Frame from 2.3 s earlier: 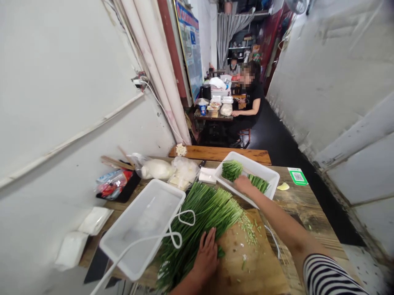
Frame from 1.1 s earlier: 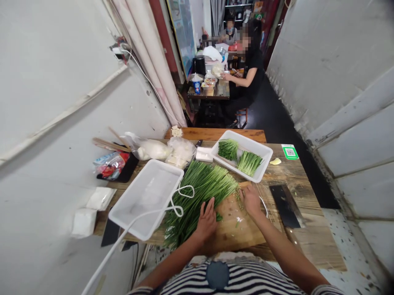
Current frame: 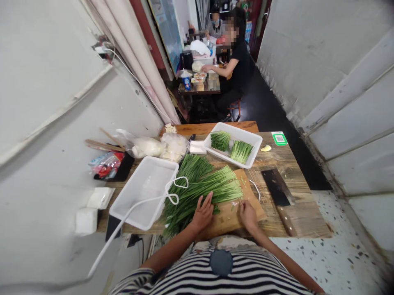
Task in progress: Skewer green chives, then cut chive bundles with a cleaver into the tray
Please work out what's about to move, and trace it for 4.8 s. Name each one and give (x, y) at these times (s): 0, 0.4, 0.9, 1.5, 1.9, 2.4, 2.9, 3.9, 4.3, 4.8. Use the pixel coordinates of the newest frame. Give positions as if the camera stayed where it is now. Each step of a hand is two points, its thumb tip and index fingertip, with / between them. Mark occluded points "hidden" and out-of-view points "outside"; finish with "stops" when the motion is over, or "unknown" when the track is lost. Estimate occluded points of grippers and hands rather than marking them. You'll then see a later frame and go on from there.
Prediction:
cleaver with wooden handle: (280, 193) (280, 193) (280, 193) (280, 193) (280, 193) (279, 190) (254, 216) (246, 199) (247, 206) (222, 218)
bundle of long green chives: (203, 197) (204, 197) (204, 197) (208, 201) (209, 203) (207, 206) (204, 210) (205, 208) (203, 210) (193, 211)
left hand: (211, 209)/(211, 207) (214, 212)/(214, 211) (219, 180)/(215, 178) (195, 156)/(187, 158) (232, 189)/(229, 177) (241, 207)/(237, 191) (239, 207)/(234, 193) (239, 207)/(234, 194) (229, 216)/(220, 192) (215, 221)/(209, 199)
right hand: (243, 203)/(240, 206) (244, 198)/(241, 200) (243, 197)/(242, 200) (244, 202)/(243, 204) (248, 210)/(246, 211) (280, 211)/(287, 201) (267, 241)/(264, 240) (255, 218)/(255, 221) (257, 229)/(258, 231) (231, 242)/(230, 242)

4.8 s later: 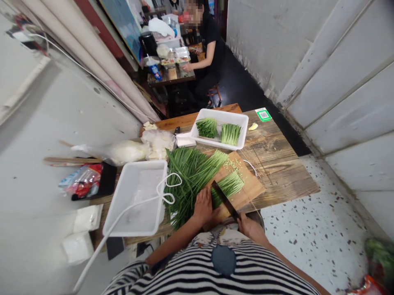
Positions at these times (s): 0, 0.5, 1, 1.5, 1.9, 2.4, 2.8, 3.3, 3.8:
cleaver with wooden handle: (226, 202) (223, 200) (226, 200) (225, 199) (263, 190) (275, 162) (275, 165) stops
left hand: (220, 206)/(210, 187) (216, 203)/(212, 189) (217, 203)/(212, 190) (217, 203)/(212, 190) (213, 199)/(208, 188) (213, 200)/(207, 187) (242, 199)/(244, 186) (221, 202)/(226, 190) (210, 202)/(210, 189)
right hand: (239, 220)/(238, 220) (236, 220)/(234, 220) (240, 221)/(239, 221) (235, 217)/(235, 217) (270, 204)/(272, 204) (276, 175)/(284, 171) (249, 188)/(246, 189) (247, 178)/(247, 186) unknown

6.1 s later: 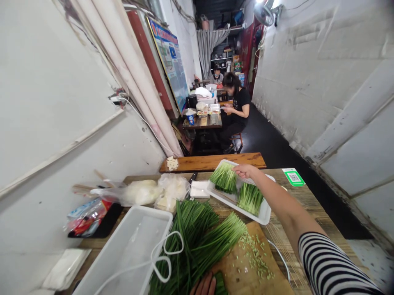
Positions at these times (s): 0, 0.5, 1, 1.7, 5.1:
skewer of cut chive stems: (224, 175) (228, 159) (226, 169) (223, 181) (223, 181)
stack of skewered chives: (250, 198) (250, 198) (250, 198) (250, 198) (248, 169)

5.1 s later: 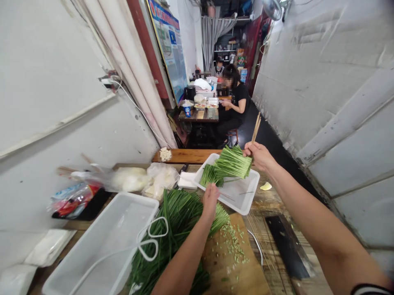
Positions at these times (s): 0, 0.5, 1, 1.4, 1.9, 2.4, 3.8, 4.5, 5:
stack of skewered chives: (234, 163) (219, 178) (223, 185) (233, 214) (231, 244) (218, 178) (228, 156) (217, 155) (209, 174)
left hand: (212, 183)/(213, 181) (223, 203)/(202, 175) (230, 209)/(221, 183) (232, 227)/(231, 205) (233, 247)/(234, 224) (207, 166)/(211, 163) (220, 190)/(211, 171) (193, 178)/(189, 172) (212, 179)/(202, 168)
right hand: (245, 142)/(247, 148) (231, 170)/(239, 174) unknown

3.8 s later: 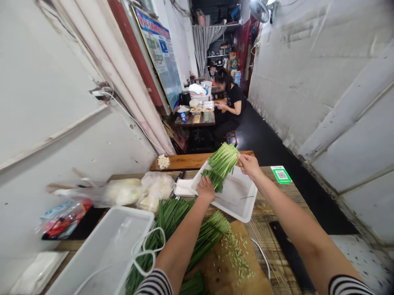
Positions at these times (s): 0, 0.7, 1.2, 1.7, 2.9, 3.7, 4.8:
cleaver with wooden handle: (287, 250) (287, 250) (287, 250) (287, 250) (287, 250) (287, 250) (300, 260)
bundle of long green chives: (201, 243) (201, 243) (201, 243) (201, 243) (186, 257) (189, 268) (190, 264)
stack of skewered chives: (223, 160) (212, 159) (206, 180) (208, 181) (205, 184) stops
left hand: (220, 196)/(209, 177) (189, 186)/(185, 179) (209, 185)/(199, 174) (210, 187)/(200, 175) (211, 254)/(204, 230) (233, 281)/(238, 260) (235, 265)/(229, 238)
right hand: (236, 153)/(240, 160) (214, 175)/(212, 170) (208, 201)/(205, 203) (223, 181)/(225, 179) (232, 246)/(230, 239) (244, 288)/(243, 293) (304, 292)/(312, 274)

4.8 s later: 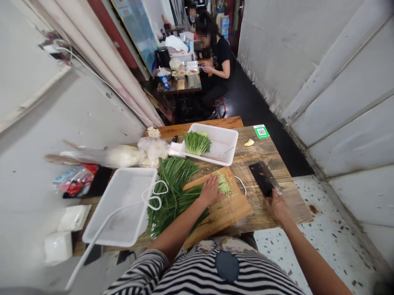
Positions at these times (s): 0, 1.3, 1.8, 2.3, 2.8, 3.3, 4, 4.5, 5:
cleaver with wooden handle: (266, 181) (232, 192) (232, 191) (233, 190) (230, 185) (212, 199) (209, 200) (209, 200) hidden
bundle of long green chives: (192, 197) (193, 198) (193, 199) (192, 198) (191, 197) (185, 204) stops
left hand: (223, 192)/(219, 178) (223, 191)/(221, 179) (223, 191)/(221, 179) (222, 192)/(221, 179) (214, 196)/(205, 176) (206, 202)/(201, 185) (205, 200)/(202, 186) stops
right hand: (267, 198)/(274, 190) (241, 209)/(241, 211) (240, 210)/(239, 212) (241, 205)/(240, 207) (239, 204)/(240, 206) (222, 219)/(222, 220) (218, 220)/(218, 221) (218, 221)/(218, 222) unknown

